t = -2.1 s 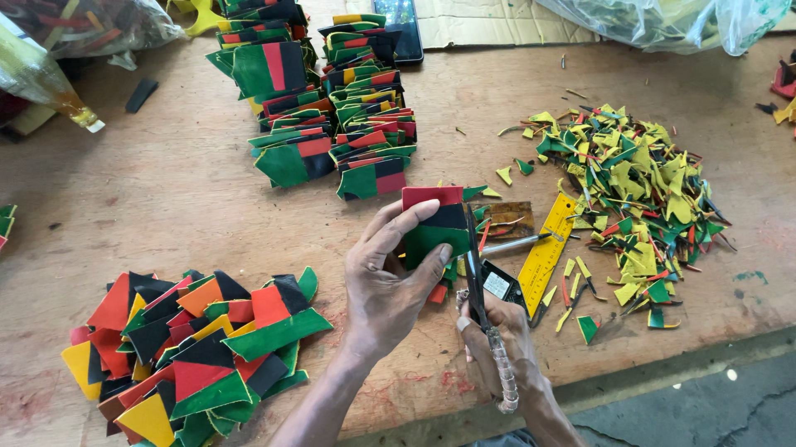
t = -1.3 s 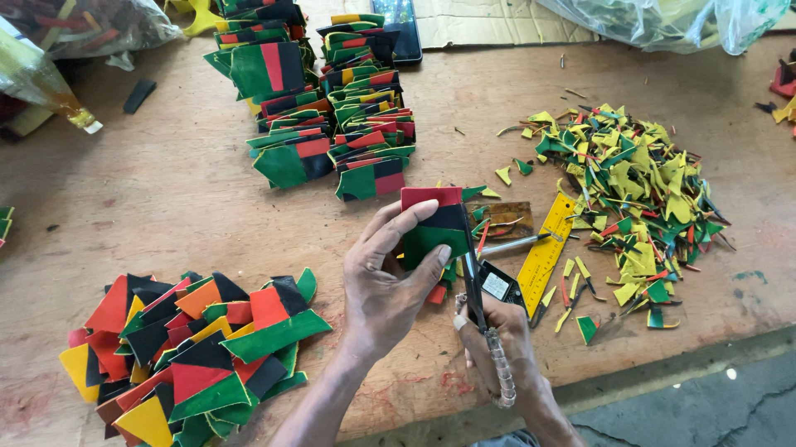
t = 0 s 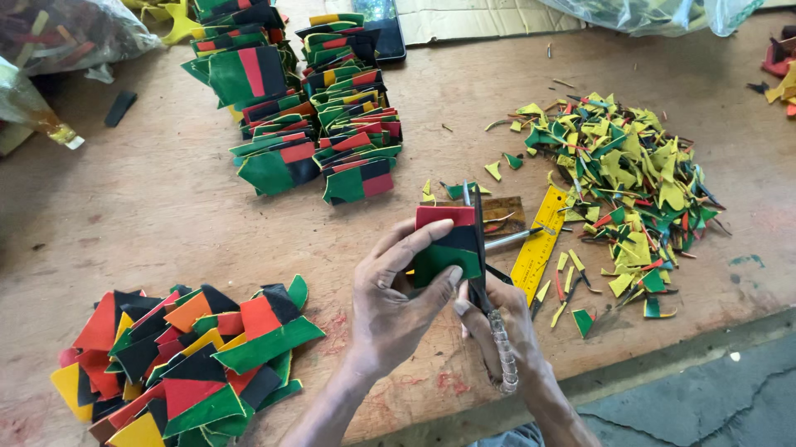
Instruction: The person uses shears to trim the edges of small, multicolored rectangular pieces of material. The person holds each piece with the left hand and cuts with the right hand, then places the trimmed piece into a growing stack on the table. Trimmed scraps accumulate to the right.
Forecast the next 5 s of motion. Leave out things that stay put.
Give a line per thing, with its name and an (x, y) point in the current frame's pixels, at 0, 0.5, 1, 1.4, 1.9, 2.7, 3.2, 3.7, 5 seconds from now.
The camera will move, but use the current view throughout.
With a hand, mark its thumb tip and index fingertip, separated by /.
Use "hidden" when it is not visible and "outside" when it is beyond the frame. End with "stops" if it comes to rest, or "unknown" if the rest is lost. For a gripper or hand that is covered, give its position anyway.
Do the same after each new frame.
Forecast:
large shears with wrapped handle: (485, 299) (491, 300) (501, 299) (518, 294) (511, 297) (457, 308) stops
crimson, black and green striped piece: (448, 242) (457, 249) (373, 205) (361, 180) stops
green, yellow and black striped piece: hidden hidden (412, 270) (412, 270) (420, 254) (395, 221) (391, 219) (393, 220) (404, 226)
left hand: (459, 275)/(449, 222) (466, 278)/(464, 228) (373, 238)/(387, 205) (389, 206)/(387, 161) (416, 247)/(402, 221) (407, 243)/(388, 194) (409, 241)/(384, 189) (411, 244)/(387, 193) (422, 256)/(403, 200)
right hand: (455, 301)/(464, 309) (466, 302)/(470, 322) (482, 307)/(480, 310) (494, 302)/(498, 319) (489, 304)/(496, 318) (441, 326)/(455, 333) (438, 325)/(451, 327) (439, 325)/(455, 328) (436, 311)/(453, 320)

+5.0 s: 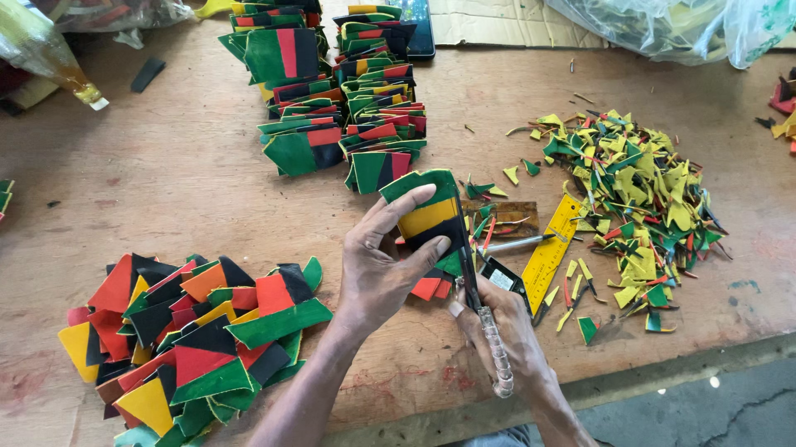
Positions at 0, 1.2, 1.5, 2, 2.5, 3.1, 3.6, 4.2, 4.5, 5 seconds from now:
large shears with wrapped handle: (474, 296) (482, 290) (482, 291) (482, 291) (490, 285) (513, 293) (502, 308) (473, 311) stops
green, yellow and black striped piece: (427, 216) (443, 226) (444, 228) (446, 231) (455, 242) (440, 237) (430, 226) (418, 214) stops
left hand: (447, 244)/(434, 188) (460, 256)/(451, 196) (462, 258)/(454, 199) (462, 265)/(457, 201) (472, 276)/(469, 210) (448, 248)/(450, 226) (428, 233)/(408, 203) (440, 238)/(419, 179) stops
right hand: (450, 301)/(464, 312) (456, 295)/(463, 305) (462, 296)/(466, 305) (460, 298)/(464, 308) (469, 288)/(472, 297) (488, 299)/(494, 315) (483, 320)/(485, 321) (455, 327)/(463, 326) (452, 323)/(463, 322) (456, 321)/(470, 326)

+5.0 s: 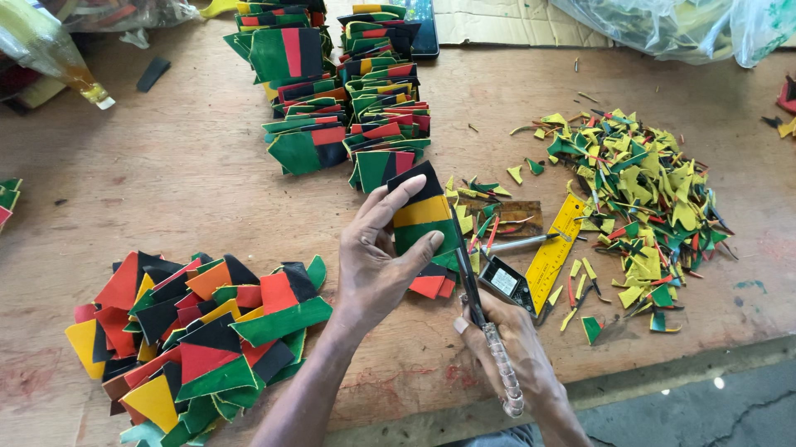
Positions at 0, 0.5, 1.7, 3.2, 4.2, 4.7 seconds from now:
large shears with wrapped handle: (475, 309) (475, 309) (477, 307) (478, 298) (485, 287) (485, 290)
green, yellow and black striped piece: (422, 211) (424, 213) (426, 212) (435, 221) (448, 232) (450, 235)
left hand: (439, 239)/(418, 178) (442, 241)/(424, 178) (441, 241)/(428, 176) (448, 249)/(439, 187) (463, 262)/(456, 196) (462, 265)/(457, 200)
right hand: (457, 319)/(472, 324) (460, 324)/(467, 328) (461, 316)/(464, 323) (457, 303)/(459, 315) (463, 291)/(467, 298) (462, 293)/(466, 313)

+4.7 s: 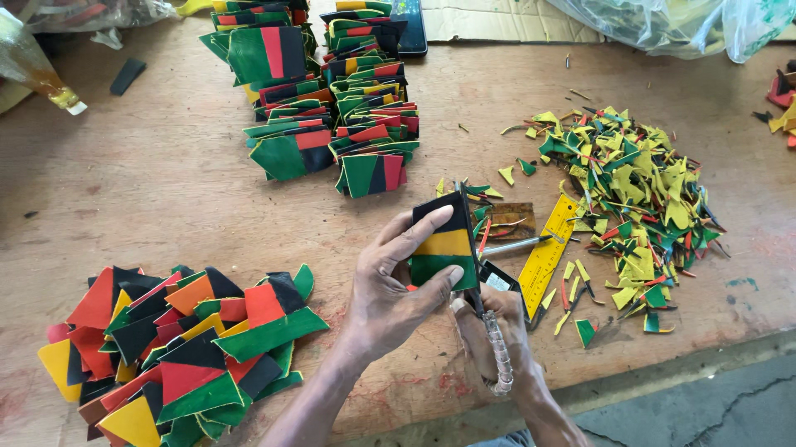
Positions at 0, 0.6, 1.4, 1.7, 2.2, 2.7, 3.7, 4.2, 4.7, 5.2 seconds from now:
large shears with wrapped handle: (479, 297) (493, 303) (517, 298) (513, 298) (516, 303) (492, 315) (476, 317) (475, 316) (477, 314) (478, 307)
green, yellow and black striped piece: (442, 242) (459, 260) (382, 177) stops
green, black and orange-red striped piece: (425, 276) (425, 276) (425, 276) (432, 273) (448, 271) (436, 226) (427, 228) (427, 228) (432, 229) (440, 237)
left hand: (455, 276)/(449, 209) (473, 294)/(472, 228) (372, 183)/(402, 124) (426, 293)/(429, 227) (435, 282)/(432, 249) (453, 251)/(432, 198) (448, 252)/(425, 192) (446, 252)/(426, 192) (443, 250)/(431, 194) (452, 260)/(442, 204)
right hand: (455, 300)/(460, 321) (468, 301)/(467, 313) (493, 301)/(492, 321) (491, 303)/(491, 316) (489, 307)/(495, 324) (473, 331)/(476, 332) (455, 330)/(470, 332) (458, 330)/(465, 343) (459, 330)/(465, 332) (459, 318)/(462, 327)

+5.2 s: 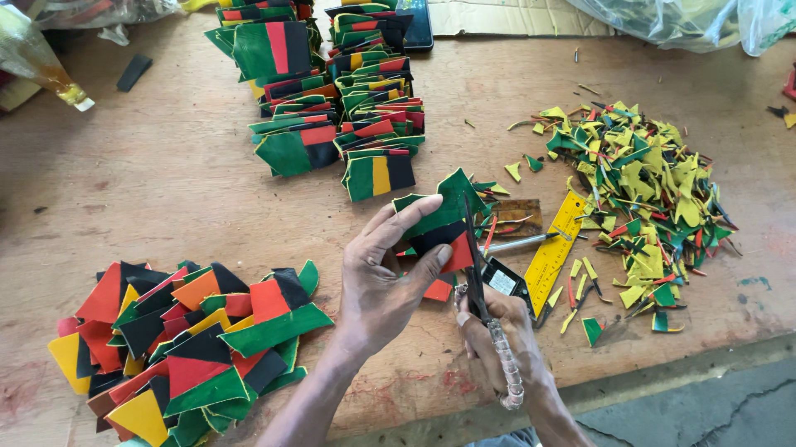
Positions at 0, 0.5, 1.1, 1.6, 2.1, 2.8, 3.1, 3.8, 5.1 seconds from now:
large shears with wrapped handle: (479, 302) (477, 299) (477, 299) (484, 291) (483, 299) (489, 295) (501, 292) (488, 312) (475, 315)
green, black and orange-red striped piece: (438, 231) (437, 230) (438, 231) (450, 243) (447, 250) (457, 259) (447, 247) (424, 218) (419, 216)
left hand: (450, 253)/(440, 197) (450, 253)/(440, 198) (452, 255)/(443, 196) (461, 266)/(456, 206) (462, 270)/(457, 205) (468, 279)/(463, 209) (448, 254)/(437, 232) (441, 244)/(425, 198) (435, 244)/(421, 197)
right hand: (459, 312)/(462, 321) (460, 309)/(462, 321) (456, 311)/(464, 324) (461, 297)/(463, 313) (461, 304)/(464, 323) (471, 305)/(470, 313) (480, 300)/(482, 312) (467, 328)/(476, 326) (454, 330)/(468, 330)

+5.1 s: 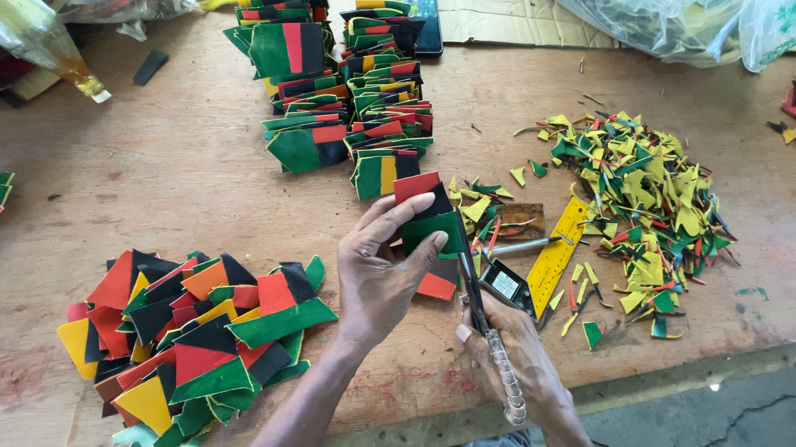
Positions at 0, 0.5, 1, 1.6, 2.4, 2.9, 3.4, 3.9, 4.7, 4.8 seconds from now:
large shears with wrapped handle: (479, 313) (478, 313) (477, 312) (478, 310) (478, 308) (479, 301) (480, 300) (488, 295) stops
green, black and orange-red striped piece: (429, 214) (430, 215) (429, 214) (434, 217) (438, 219) (444, 224) (448, 228) (461, 241) (468, 246) (469, 247)
left hand: (444, 241)/(432, 194) (444, 239)/(430, 194) (444, 240)/(432, 193) (449, 244)/(441, 194) (451, 246)/(440, 195) (459, 255)/(450, 203) (464, 258)/(456, 205) (474, 271)/(467, 213) (479, 276)/(476, 214) (478, 278)/(475, 215)
right hand: (458, 327)/(471, 328) (460, 325)/(465, 329) (459, 326)/(466, 334) (458, 321)/(466, 330) (457, 323)/(461, 335) (459, 309)/(459, 314) (463, 306)/(466, 322) (466, 296)/(471, 304) (468, 299)/(469, 308) (470, 300)/(472, 310)

